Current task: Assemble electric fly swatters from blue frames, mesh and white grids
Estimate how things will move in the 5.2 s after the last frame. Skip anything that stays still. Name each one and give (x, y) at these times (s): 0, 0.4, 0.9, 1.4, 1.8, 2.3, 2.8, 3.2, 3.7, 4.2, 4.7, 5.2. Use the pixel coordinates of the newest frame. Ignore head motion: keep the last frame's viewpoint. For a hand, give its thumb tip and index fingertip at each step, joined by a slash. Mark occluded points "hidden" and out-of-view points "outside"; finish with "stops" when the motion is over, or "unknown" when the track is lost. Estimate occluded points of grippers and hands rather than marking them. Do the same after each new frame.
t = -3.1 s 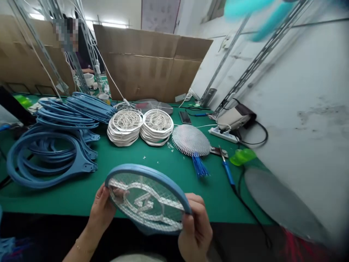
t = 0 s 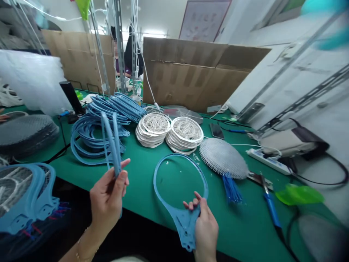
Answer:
blue swatter frame: (181, 191) (192, 190) stops
blue swatter frame: (117, 153) (149, 177) (143, 176) stops
blue swatter frame: (108, 149) (170, 171) (86, 126) (97, 121) (99, 124) stops
round wire mesh with blue lead: hidden hidden hidden hidden (224, 152) (174, 172) (139, 172) (136, 162) (142, 165) stops
left hand: (124, 172)/(125, 160) (170, 190)/(173, 180) (92, 130)/(91, 127) (118, 134)/(109, 131) (150, 174)/(148, 162) (163, 178)/(160, 169) (131, 179)/(128, 171) (127, 173)/(123, 165) (133, 176)/(130, 167) stops
right hand: (205, 196)/(197, 193) (178, 187)/(171, 179) (154, 184)/(168, 173) (187, 183)/(194, 170) (227, 162)/(225, 162) (205, 160)/(217, 155) (212, 164)/(221, 158) (219, 166)/(226, 160) (233, 177)/(233, 180) (237, 175)/(238, 178) (233, 177)/(232, 178) (229, 173)/(231, 177)

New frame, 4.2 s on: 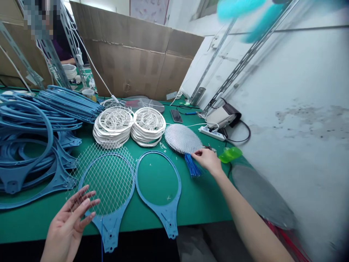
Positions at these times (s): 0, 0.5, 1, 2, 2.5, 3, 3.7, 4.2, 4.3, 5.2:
round wire mesh with blue lead: (184, 139) (184, 139) (183, 136) (185, 137) (188, 122) (202, 107) (158, 183) stops
right hand: (193, 153)/(195, 155) (191, 155)/(190, 156) (188, 153)/(190, 156) (181, 136)/(182, 134) (195, 125)/(186, 124) (205, 122)/(205, 124) (126, 194)/(128, 192) (114, 192)/(120, 192) (115, 192)/(120, 192) (138, 198)/(140, 192)

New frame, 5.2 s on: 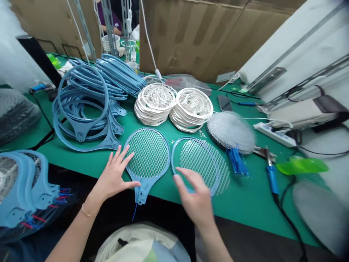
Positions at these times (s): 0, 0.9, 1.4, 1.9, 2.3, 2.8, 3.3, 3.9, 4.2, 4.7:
round wire mesh with blue lead: (205, 166) (206, 162) (200, 167) (196, 167) (196, 168) (198, 168) (197, 171) stops
white plastic lightning grid: (156, 98) (156, 98) (156, 98) (156, 98) (156, 98) (156, 98) (158, 95) (166, 80) (177, 131) (150, 153)
white plastic lightning grid: (194, 103) (194, 103) (194, 103) (194, 103) (194, 103) (194, 103) (196, 101) (209, 163) (203, 172) (203, 172)
left hand: (143, 182)/(140, 153) (188, 194)/(179, 160) (183, 195)/(178, 155) (186, 194)/(180, 151) (181, 194)/(183, 157) (195, 205)/(192, 167) (152, 109)/(159, 103) (160, 83)/(164, 79) (163, 153)/(182, 148) (147, 153)/(147, 140)
right hand: (181, 176)/(180, 171) (231, 182)/(225, 181) (224, 180)/(218, 179) (222, 179)/(216, 179) (220, 178)/(215, 180) (221, 189)/(216, 188) (196, 116)/(192, 111) (219, 189)/(205, 182) (221, 142)/(201, 135) (163, 132)/(159, 134)

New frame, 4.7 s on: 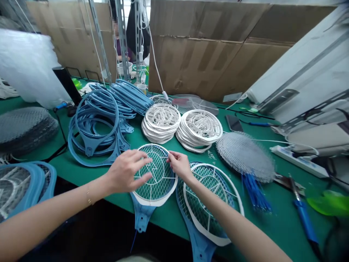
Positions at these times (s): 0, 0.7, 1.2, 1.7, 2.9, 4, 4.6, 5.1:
white plastic lightning grid: (213, 202) (213, 202) (213, 202) (213, 202) (213, 200) (205, 199) (205, 200) (208, 197)
left hand: (151, 175)/(152, 160) (153, 159)/(151, 152) (153, 161)/(150, 154) (142, 186)/(150, 164) (206, 193)/(203, 174) (217, 191)/(206, 173) (218, 195)/(208, 173) (217, 195)/(204, 174)
right hand: (168, 152)/(164, 153) (158, 145)/(156, 148) (157, 145)/(155, 147) (150, 205)/(150, 204) (220, 171)/(219, 166) (211, 165)/(205, 165) (208, 167)/(206, 169) (213, 240)/(213, 239)

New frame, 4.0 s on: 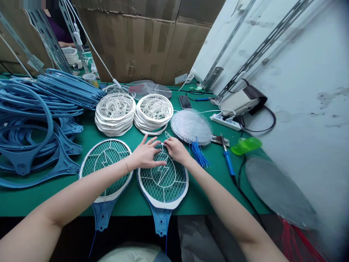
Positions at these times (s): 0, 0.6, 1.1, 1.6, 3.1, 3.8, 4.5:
fine grey mesh with red lead: (280, 191) (280, 191) (280, 191) (280, 191) hidden hidden (159, 174)
left hand: (168, 165)/(162, 153) (169, 168)/(163, 152) (168, 168)/(161, 154) (168, 168)/(161, 154) (150, 201)/(160, 182) (146, 159)/(150, 152) (138, 164)/(141, 151)
right hand: (165, 144)/(162, 146) (163, 147)/(163, 149) (167, 206)/(166, 206) (167, 205)/(168, 206) unknown

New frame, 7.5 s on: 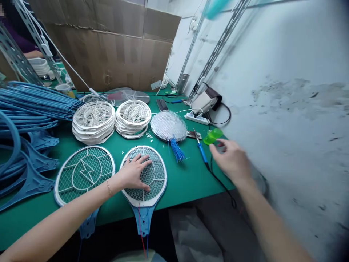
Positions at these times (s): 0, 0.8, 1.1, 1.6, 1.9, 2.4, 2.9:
blue soldering iron: (202, 151) (177, 150) (164, 151) (160, 151) (158, 152) (157, 150) (180, 153)
right hand: (209, 145)/(214, 141) (181, 155)/(179, 150) (166, 153)/(166, 150) (164, 153)/(163, 150) (161, 153)/(160, 151) (161, 153)/(161, 155) (184, 159)/(182, 155)

